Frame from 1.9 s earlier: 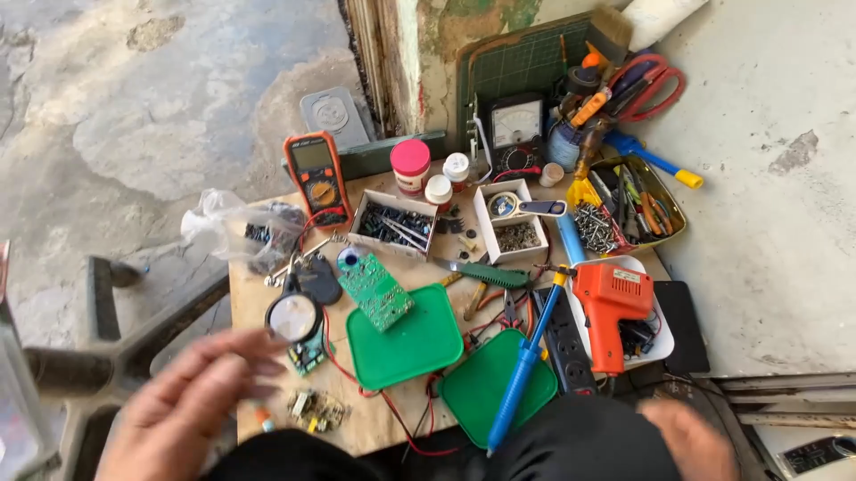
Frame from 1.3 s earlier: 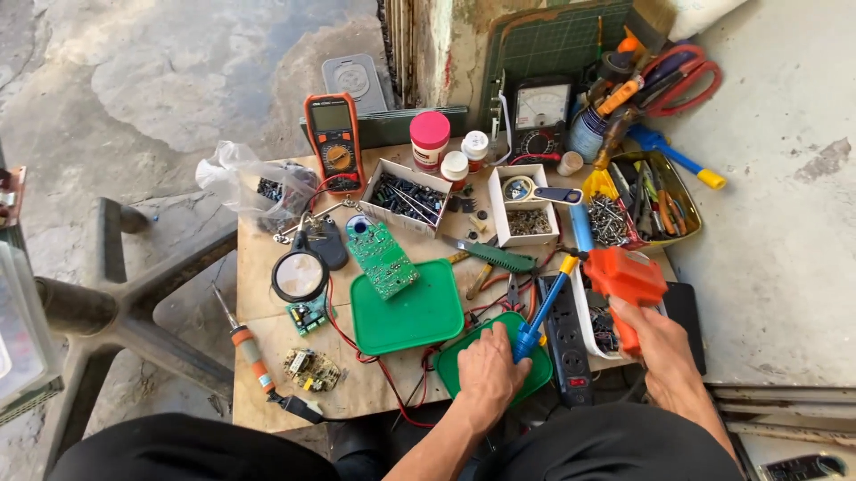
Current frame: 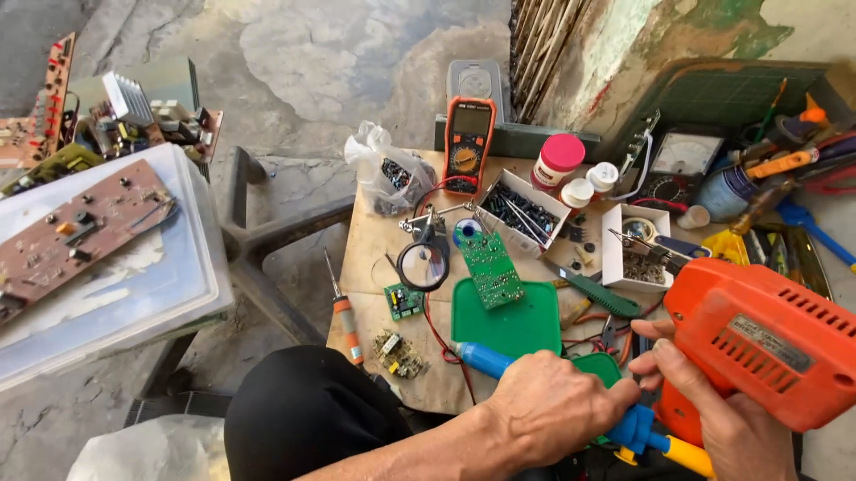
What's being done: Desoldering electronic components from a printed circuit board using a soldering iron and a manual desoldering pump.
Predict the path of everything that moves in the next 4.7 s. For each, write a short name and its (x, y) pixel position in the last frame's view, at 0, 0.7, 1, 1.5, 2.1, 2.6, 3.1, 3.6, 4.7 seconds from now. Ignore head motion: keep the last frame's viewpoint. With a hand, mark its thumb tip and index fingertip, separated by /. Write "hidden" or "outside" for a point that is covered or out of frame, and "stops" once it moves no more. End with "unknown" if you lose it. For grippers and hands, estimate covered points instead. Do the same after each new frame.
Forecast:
blue desoldering pump with yellow cap: (588, 405) (449, 240) (451, 185) (446, 183) (437, 180) (434, 187) stops
orange soldering gun: (749, 341) (643, 319) (609, 305) (575, 311) (569, 305) stops
left hand: (601, 405)/(625, 382) (476, 240)/(474, 218) (469, 175)/(451, 160) (469, 171)/(449, 166) (456, 174)/(442, 172) (453, 179)/(442, 178) (452, 181)/(440, 179) stops
right hand: (664, 342)/(640, 354) (599, 321)/(597, 332) (565, 313)/(562, 323) (533, 321)/(534, 331) (527, 313)/(528, 327) (528, 309)/(530, 321) (527, 316)/(530, 330) stops

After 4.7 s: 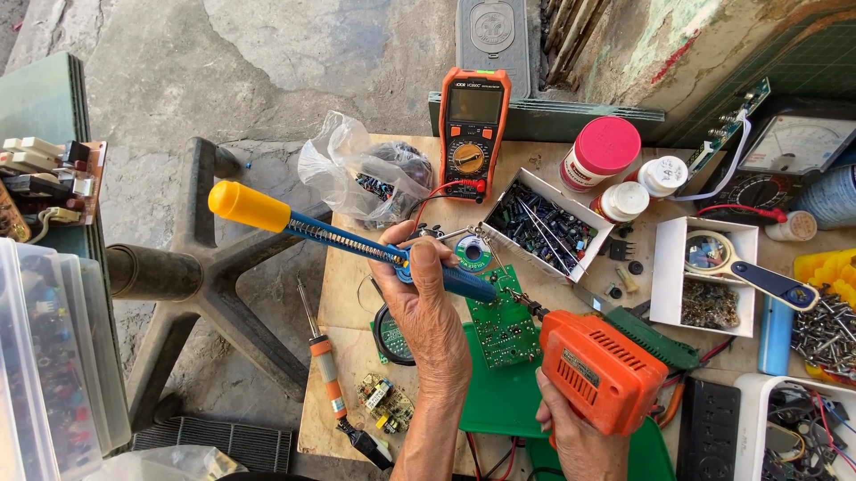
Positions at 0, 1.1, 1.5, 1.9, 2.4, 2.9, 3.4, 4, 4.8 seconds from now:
blue desoldering pump with yellow cap: (396, 259) (409, 235) (411, 232) (412, 230) (417, 221) (429, 207) (430, 205) (423, 209) (316, 300)
orange soldering gun: (601, 370) (601, 370) (601, 371) (601, 371) (601, 369) (602, 369) (602, 369) (603, 373) (626, 401)
left hand: (418, 248)/(413, 231) (429, 225)/(424, 205) (432, 224)/(426, 203) (432, 221)/(427, 202) (433, 211)/(432, 194) (448, 204)/(449, 177) (452, 200)/(453, 178) (453, 198)/(453, 181) (370, 274)/(356, 242)
right hand: (542, 376)/(544, 398) (542, 375)/(544, 391) (543, 375)/(545, 391) (542, 376)/(543, 391) (542, 375)/(545, 387) (541, 376)/(544, 390) (542, 375)/(544, 393) (543, 383)/(544, 396) (560, 403)/(564, 409)

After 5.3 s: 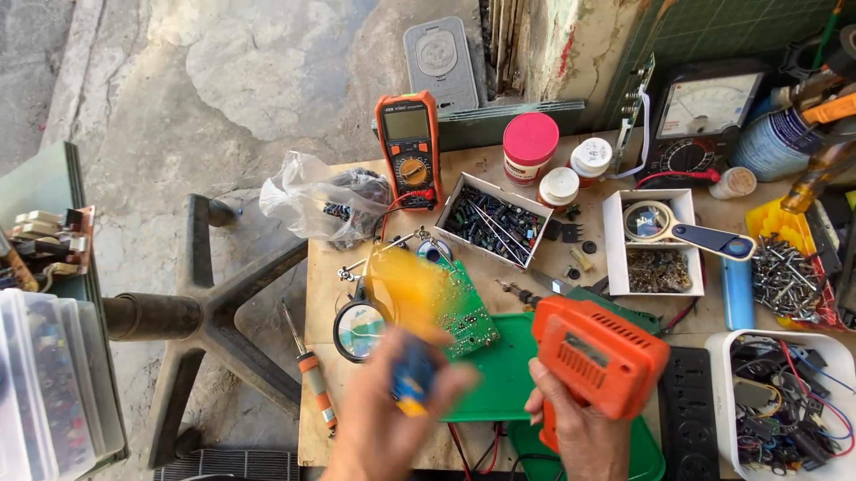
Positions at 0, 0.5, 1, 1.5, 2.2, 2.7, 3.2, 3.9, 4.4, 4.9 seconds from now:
blue desoldering pump with yellow cap: (412, 367) outside outside (425, 455) (293, 376) (242, 368) (295, 270) (326, 269) stops
orange soldering gun: (597, 357) (776, 449) (685, 456) (840, 439) (741, 323) (751, 339) (567, 351) hidden hidden (572, 369)
left hand: (439, 361)/(422, 337) outside outside outside/(431, 464) (306, 383)/(348, 341) (294, 367)/(307, 329) (315, 250)/(319, 233) (355, 243)/(354, 248) stops
right hand: (543, 378)/(539, 392) (661, 430)/(652, 403) (592, 451)/(576, 441) (727, 413)/(726, 410) (675, 339)/(681, 350) (660, 345)/(660, 367) (518, 373)/(519, 392) unknown

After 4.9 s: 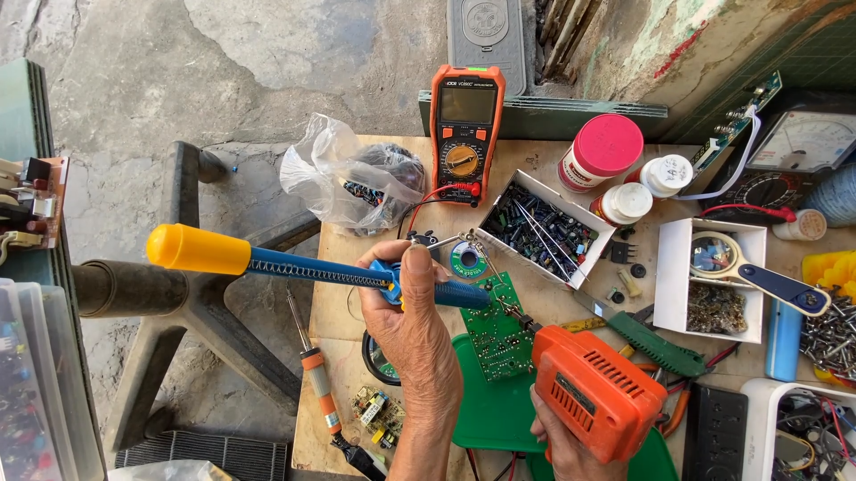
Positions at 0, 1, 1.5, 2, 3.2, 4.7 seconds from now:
blue desoldering pump with yellow cap: (379, 279) (383, 269) (390, 242) (402, 206) (345, 226) outside
orange soldering gun: (597, 390) (597, 388) (596, 386) (595, 385) (628, 409) outside
left hand: (414, 254)/(409, 255) (419, 245)/(413, 243) (417, 221)/(416, 218) (434, 190)/(434, 183) (383, 196)/(374, 198) outside
right hand: (548, 471)/(543, 444) (537, 397)/(544, 391) (538, 405)/(550, 390) (534, 396)/(539, 403) (556, 400)/(551, 414) outside/(667, 475)

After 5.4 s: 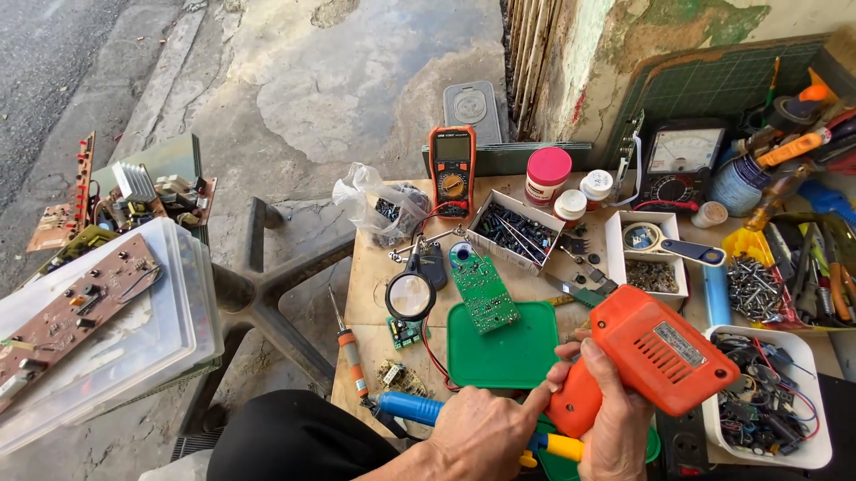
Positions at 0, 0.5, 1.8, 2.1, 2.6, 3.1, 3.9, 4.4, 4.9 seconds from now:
blue desoldering pump with yellow cap: (488, 426) (433, 366) (402, 181) (407, 189) (408, 193) (406, 195) (406, 192) (409, 189) (411, 185)
orange soldering gun: (653, 354) (679, 342) (567, 324) stops
left hand: (514, 439)/(545, 380) (482, 409)/(455, 373) (412, 171)/(410, 170) (417, 178)/(416, 178) (419, 183)/(420, 182) (415, 187)/(415, 184) (414, 184)/(416, 183) (417, 179)/(419, 179) (420, 174)/(422, 177)
right hand: (590, 343)/(583, 336) (621, 336)/(624, 329) (521, 333)/(525, 340) stops

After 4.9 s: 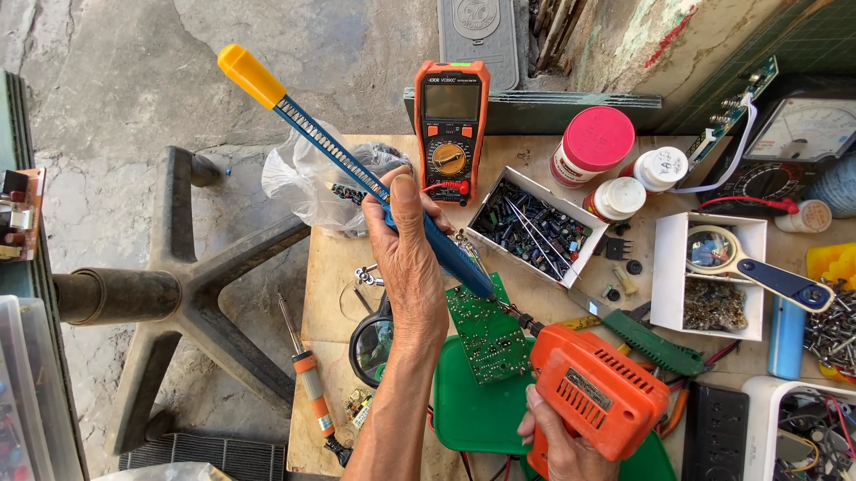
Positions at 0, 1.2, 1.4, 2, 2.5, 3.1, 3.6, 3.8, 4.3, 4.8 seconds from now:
blue desoldering pump with yellow cap: (385, 199) (402, 187) (403, 189) (265, 279) (536, 418) (522, 409) (517, 418) (519, 420) (526, 421) (517, 450)
orange soldering gun: (597, 390) (595, 389) (594, 390) (669, 445) outside outside (852, 469) (833, 459) (740, 335) (746, 341)
left hand: (400, 185)/(405, 179) (422, 180)/(428, 175) (429, 177)/(426, 175) (255, 296)/(311, 225) (539, 447)/(528, 363) (518, 426)/(530, 372) (503, 432)/(526, 386) (506, 433)/(528, 386) (526, 448)/(531, 386) (521, 471)/(533, 420)
right hand: (533, 391)/(539, 394) (533, 390)/(541, 391) (532, 389)/(540, 391) (584, 428)/(586, 423) outside outside/(855, 467) (818, 451)/(765, 435) (804, 443)/(756, 429) (709, 343)/(684, 348) (729, 374)/(700, 369)

